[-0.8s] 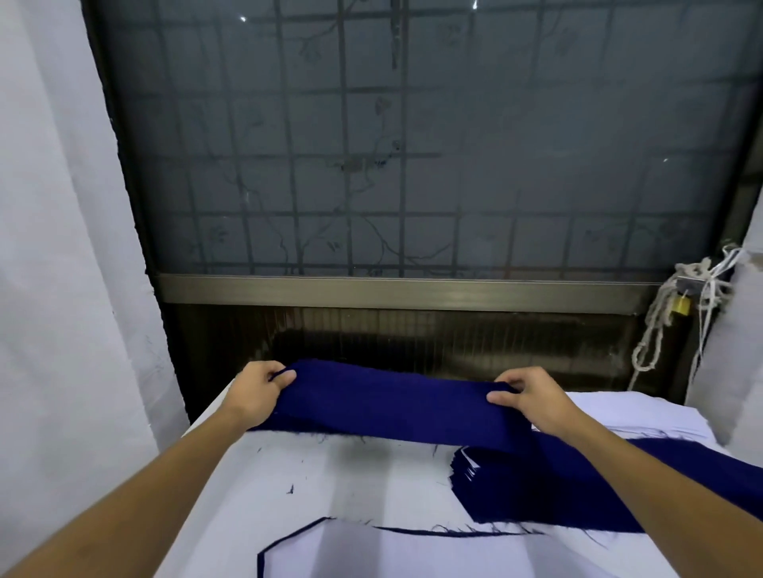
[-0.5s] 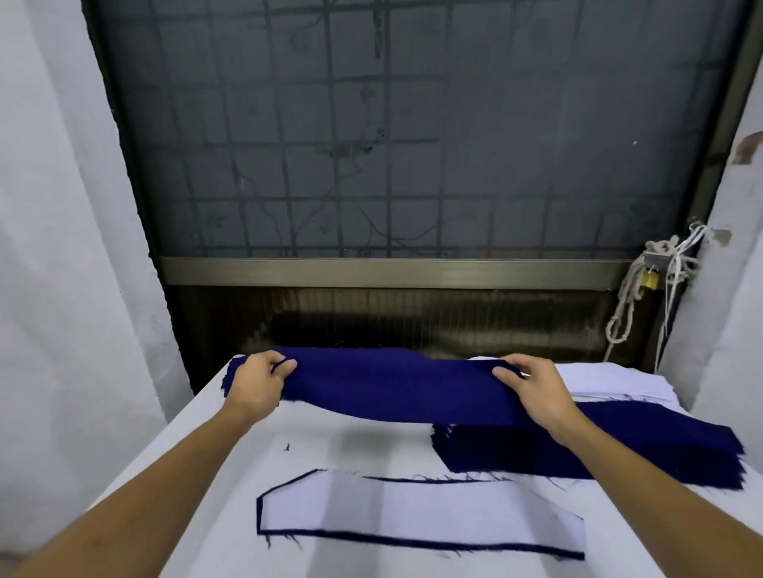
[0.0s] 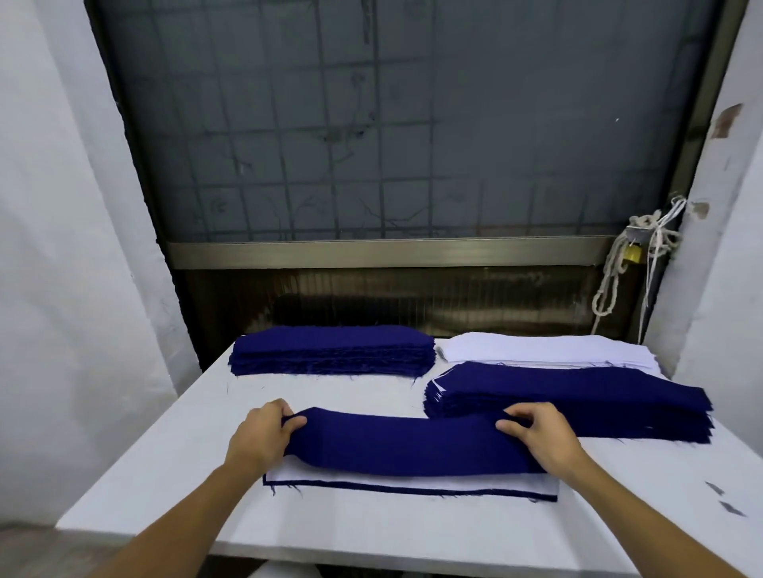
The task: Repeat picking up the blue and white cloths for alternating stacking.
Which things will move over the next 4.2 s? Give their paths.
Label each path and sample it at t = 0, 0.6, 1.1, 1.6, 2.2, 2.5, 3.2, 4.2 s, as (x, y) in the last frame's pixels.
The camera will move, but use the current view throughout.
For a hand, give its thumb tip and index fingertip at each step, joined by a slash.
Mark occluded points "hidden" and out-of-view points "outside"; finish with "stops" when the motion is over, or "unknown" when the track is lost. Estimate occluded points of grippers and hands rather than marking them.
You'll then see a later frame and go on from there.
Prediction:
blue cloth piece: (405, 445) (405, 465) (404, 467) (446, 411) (549, 367) (549, 376) stops
left hand: (299, 413)/(289, 424) (294, 436)/(283, 446) (292, 445)/(294, 454) (341, 385)/(341, 379) (441, 356)/(452, 355) (441, 374)/(446, 377) (432, 348)/(437, 351) (402, 454)/(397, 460)
right hand: (496, 424)/(498, 417) (509, 450)/(522, 440) (516, 459)/(529, 460) (593, 419)/(570, 417) (680, 372)/(658, 368) (684, 392)/(660, 385) (615, 366)/(606, 362) (438, 456)/(460, 469)

